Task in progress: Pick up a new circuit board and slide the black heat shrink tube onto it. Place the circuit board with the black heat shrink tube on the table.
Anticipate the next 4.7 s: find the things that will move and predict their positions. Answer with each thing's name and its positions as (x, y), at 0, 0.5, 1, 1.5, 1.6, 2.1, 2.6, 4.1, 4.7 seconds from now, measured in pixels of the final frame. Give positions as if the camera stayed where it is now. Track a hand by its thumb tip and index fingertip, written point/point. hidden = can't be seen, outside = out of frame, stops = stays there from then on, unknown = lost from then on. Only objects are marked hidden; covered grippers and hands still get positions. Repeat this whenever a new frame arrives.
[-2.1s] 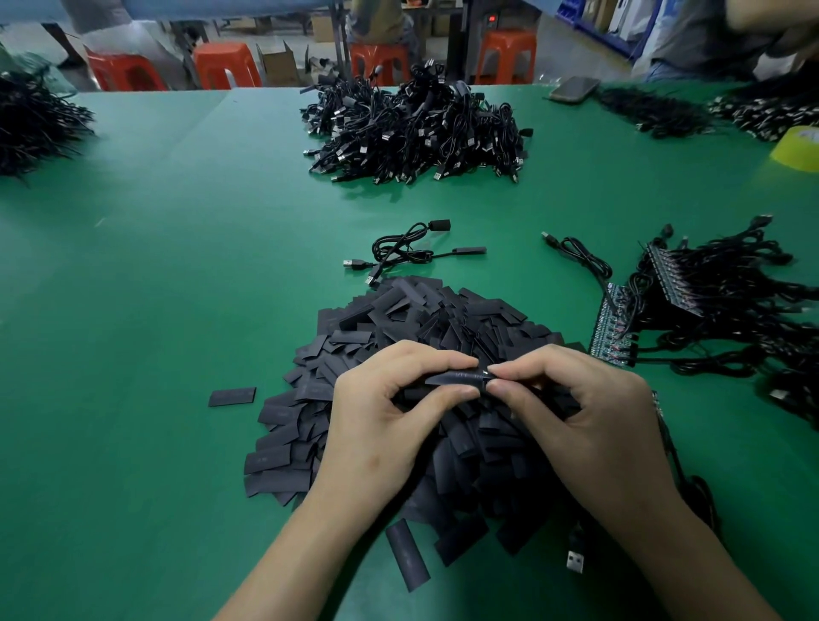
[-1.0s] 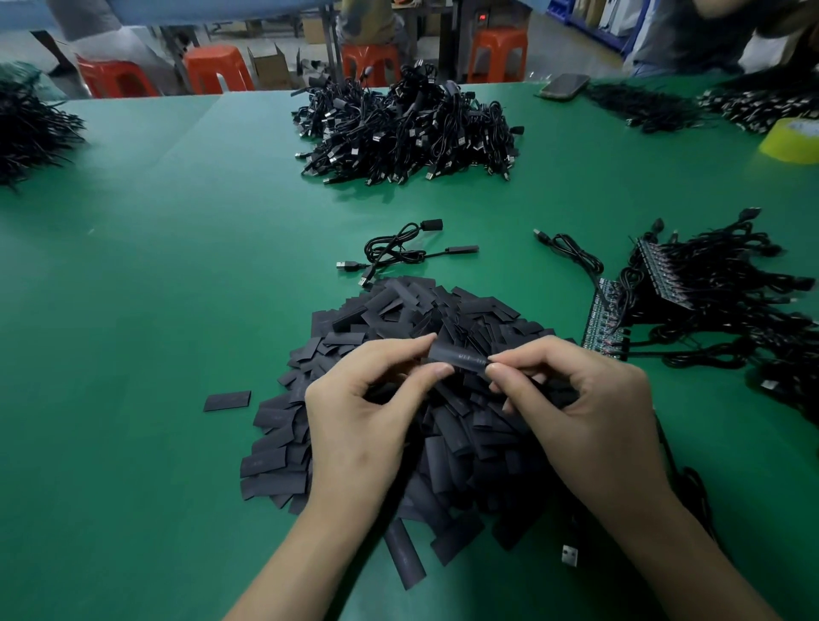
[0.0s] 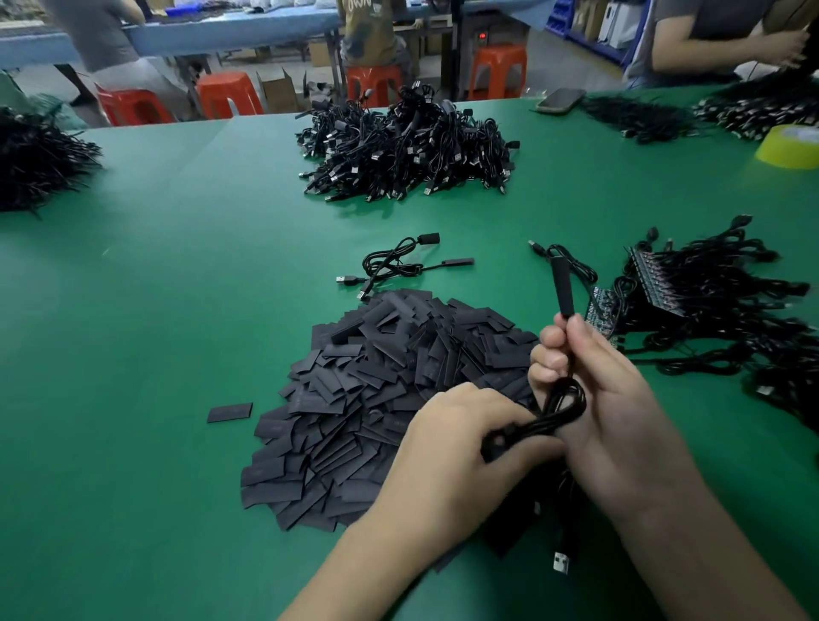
black USB cable with sleeved circuit board: (558, 403) (427, 240) (411, 266) stops
black USB cable with small green circuit board: (563, 512) (563, 512) (563, 512) (563, 512) (576, 501) (556, 533) (487, 522) (476, 533) (540, 516)
strip of circuit boards with cables: (650, 477) (650, 477) (650, 477) (615, 414) (626, 417) (627, 413) (506, 418) (625, 418) hidden
left hand: (566, 439)/(543, 434) (411, 248)/(406, 243) (405, 309)/(413, 302) (448, 400)/(464, 396) (450, 404)/(467, 399) (460, 414)/(474, 409) (485, 428)/(480, 420) (474, 431)/(474, 426) (506, 432)/(506, 414)
right hand: (568, 326)/(553, 326) (615, 307)/(591, 306) (605, 309)/(583, 314) (598, 419)/(623, 413) (605, 419)/(625, 400) (602, 408)/(614, 378) (486, 422)/(486, 394) (606, 396)/(620, 391) (543, 364)/(529, 398)

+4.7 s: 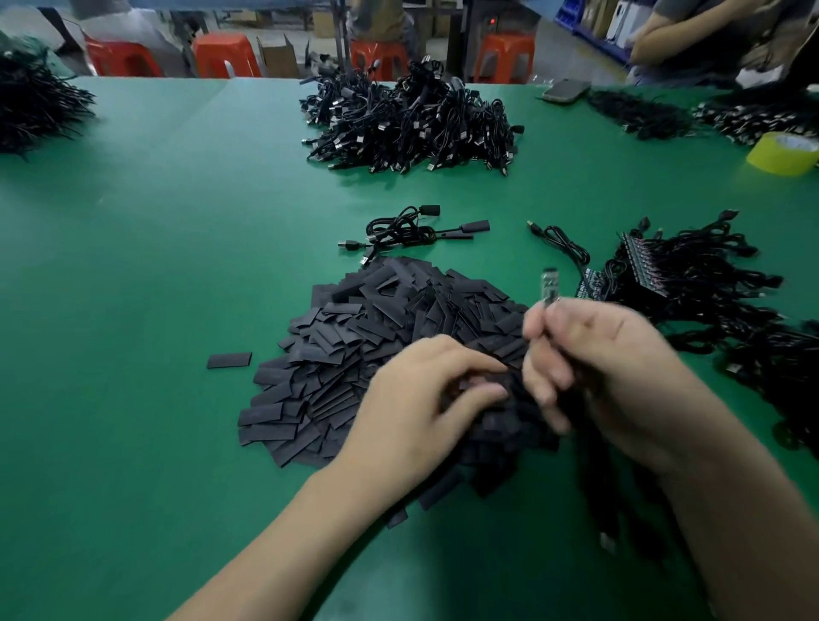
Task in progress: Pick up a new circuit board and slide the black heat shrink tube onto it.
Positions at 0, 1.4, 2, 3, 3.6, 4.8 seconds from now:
black USB cable with small green circuit board: (563, 346) (505, 329) (478, 337) (470, 351) (466, 373) (473, 371)
black heat shrink tube: hidden (476, 350) (441, 344) (439, 345) (443, 362) (445, 364)
left hand: (498, 385)/(499, 370) (467, 363)/(471, 350) (436, 350)/(432, 328) (433, 352)/(434, 329) (438, 358)/(444, 341) (446, 366)/(452, 346)
right hand: (542, 311)/(528, 340) (482, 343)/(483, 372) (485, 338)/(465, 373) (482, 352)/(486, 374) (475, 368)/(485, 386) (480, 366)/(492, 383)

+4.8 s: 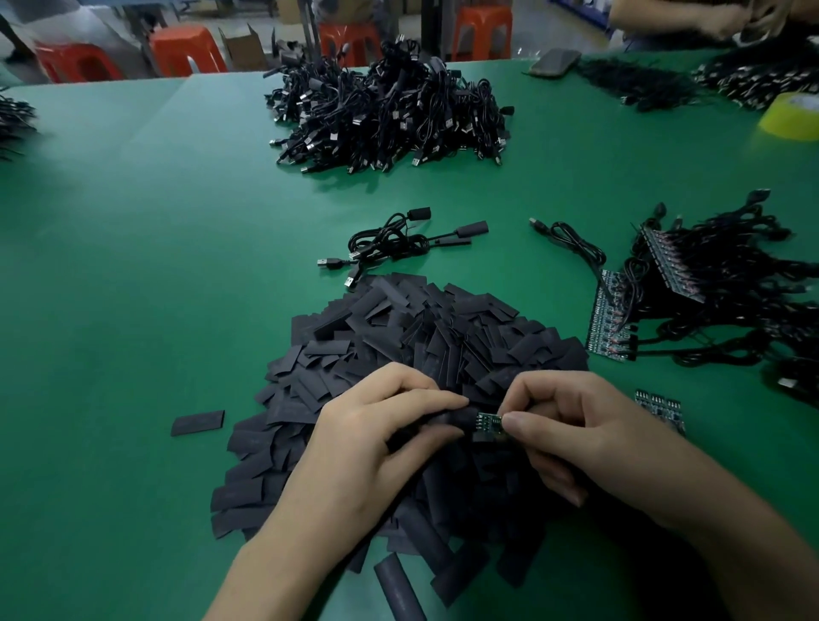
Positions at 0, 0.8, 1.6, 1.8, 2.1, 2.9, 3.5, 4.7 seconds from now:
black USB cable with small green circuit board: (489, 423) (489, 422) (496, 418) (491, 411) (490, 422) (478, 406) (477, 402) (481, 408)
right hand: (498, 417)/(516, 444) (494, 416)/(512, 441) (501, 411)/(512, 436) (495, 404)/(510, 433) (487, 414)/(501, 439) (479, 416)/(479, 412) (482, 411)/(481, 389) (489, 410)/(487, 398)

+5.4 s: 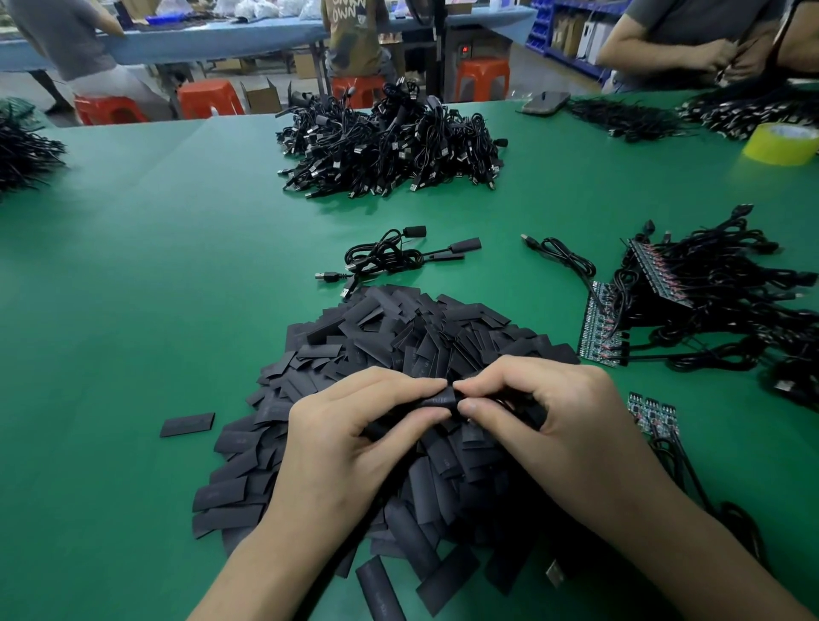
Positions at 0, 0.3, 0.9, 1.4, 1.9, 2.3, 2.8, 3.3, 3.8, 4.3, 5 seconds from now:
black USB cable with small green circuit board: (458, 398) (457, 399) (458, 389) (464, 377) (459, 377) (449, 390) (439, 398) (451, 379) (456, 376) (549, 387) (561, 280)
black heat shrink tube: (435, 399) (434, 400) (434, 394) (441, 371) (436, 368) (435, 376) (432, 383) (434, 368) (435, 368) (505, 299) (644, 197)
left hand: (438, 408)/(436, 382) (438, 408)/(436, 384) (441, 404)/(436, 377) (414, 384)/(413, 357) (430, 383)/(414, 350) (437, 391)/(428, 344) (427, 405)/(432, 358) (444, 391)/(417, 336) (417, 376)/(415, 348) (452, 397)/(460, 373) (528, 321)/(522, 308)
right hand: (465, 402)/(464, 392) (464, 405)/(461, 396) (461, 400)/(459, 389) (472, 389)/(475, 389) (465, 383)/(471, 381) (454, 400)/(459, 391) (452, 406)/(454, 399) (462, 388)/(463, 382) (464, 384)/(466, 378) (532, 333)/(521, 306) (668, 278)/(618, 276)

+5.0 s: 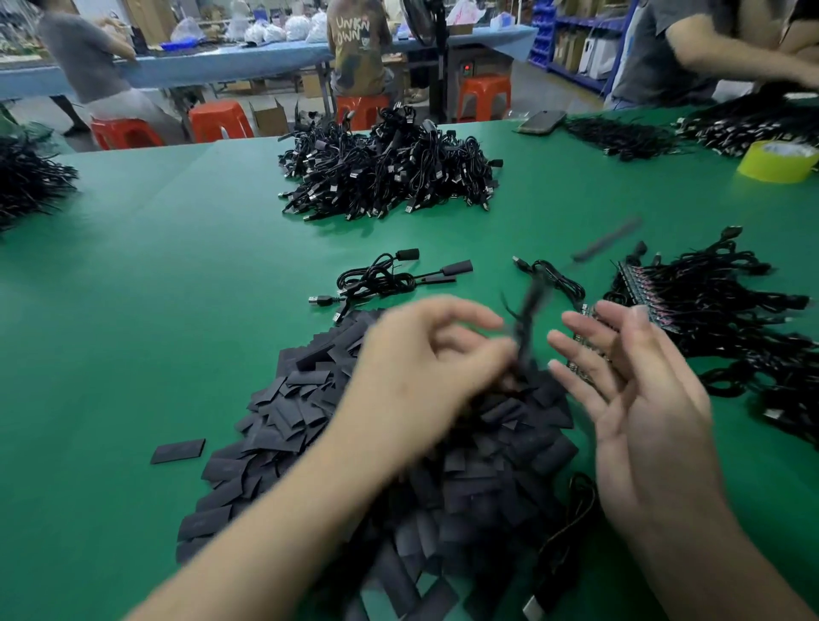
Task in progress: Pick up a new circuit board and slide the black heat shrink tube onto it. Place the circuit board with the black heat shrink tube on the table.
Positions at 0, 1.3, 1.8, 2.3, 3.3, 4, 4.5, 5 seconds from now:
black USB cable with small green circuit board: (527, 320) (376, 263) stops
black heat shrink tube: (607, 239) (426, 240) stops
strip of circuit boards with cables: hidden (622, 433) (466, 333) (465, 332) (572, 385) stops
black USB cable with small green circuit board: (563, 538) (565, 519) (436, 352) (435, 344) (476, 318) (477, 270) (487, 296) (473, 271)
black heat shrink tube: hidden hidden hidden hidden hidden hidden (458, 345) (446, 317)
left hand: (506, 353)/(500, 339) (475, 372)/(489, 359) (438, 355)/(440, 353) (434, 344)/(438, 348) (479, 306)/(478, 309) (499, 410)/(470, 386) (458, 371)/(451, 343) (457, 335)/(455, 308)
right hand: (640, 313)/(596, 307) (598, 454)/(620, 414) (458, 360)/(466, 350) (458, 336)/(453, 351) (529, 312)/(538, 334) (488, 290)/(486, 334) (471, 313)/(520, 343) (483, 270)/(486, 336)

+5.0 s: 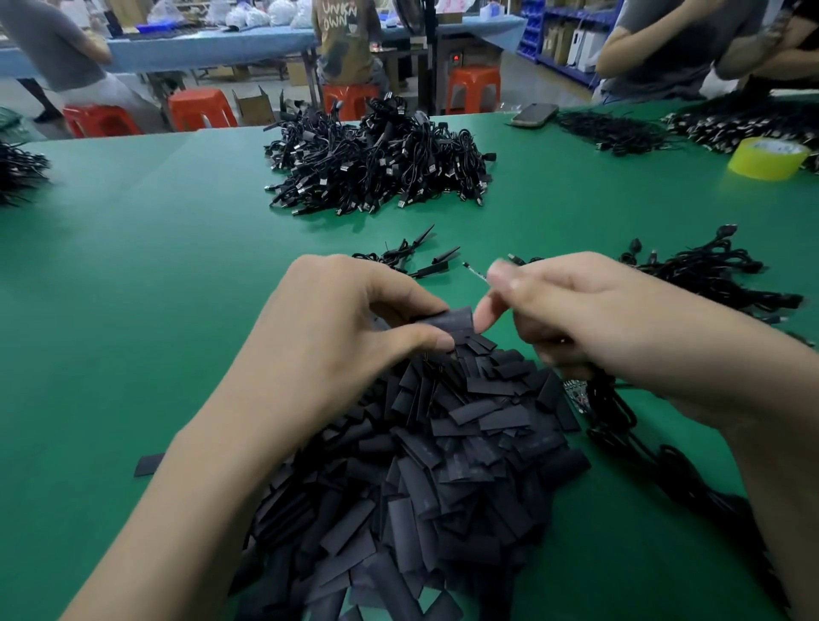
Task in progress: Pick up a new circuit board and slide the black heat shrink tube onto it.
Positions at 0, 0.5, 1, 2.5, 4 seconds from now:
black USB cable with small green circuit board: (479, 275) (487, 306) (484, 326) (485, 322) (496, 285)
black heat shrink tube: (448, 323) (445, 311) (447, 326) (460, 324) (452, 284)
left hand: (460, 341)/(457, 313) (454, 334)/(449, 313) (458, 345)/(449, 322) (470, 336)/(485, 312) (464, 292)/(463, 263)
right hand: (489, 274)/(489, 341) (499, 297)/(519, 355) (489, 318)/(513, 369) (480, 312)/(469, 363) (494, 282)/(491, 313)

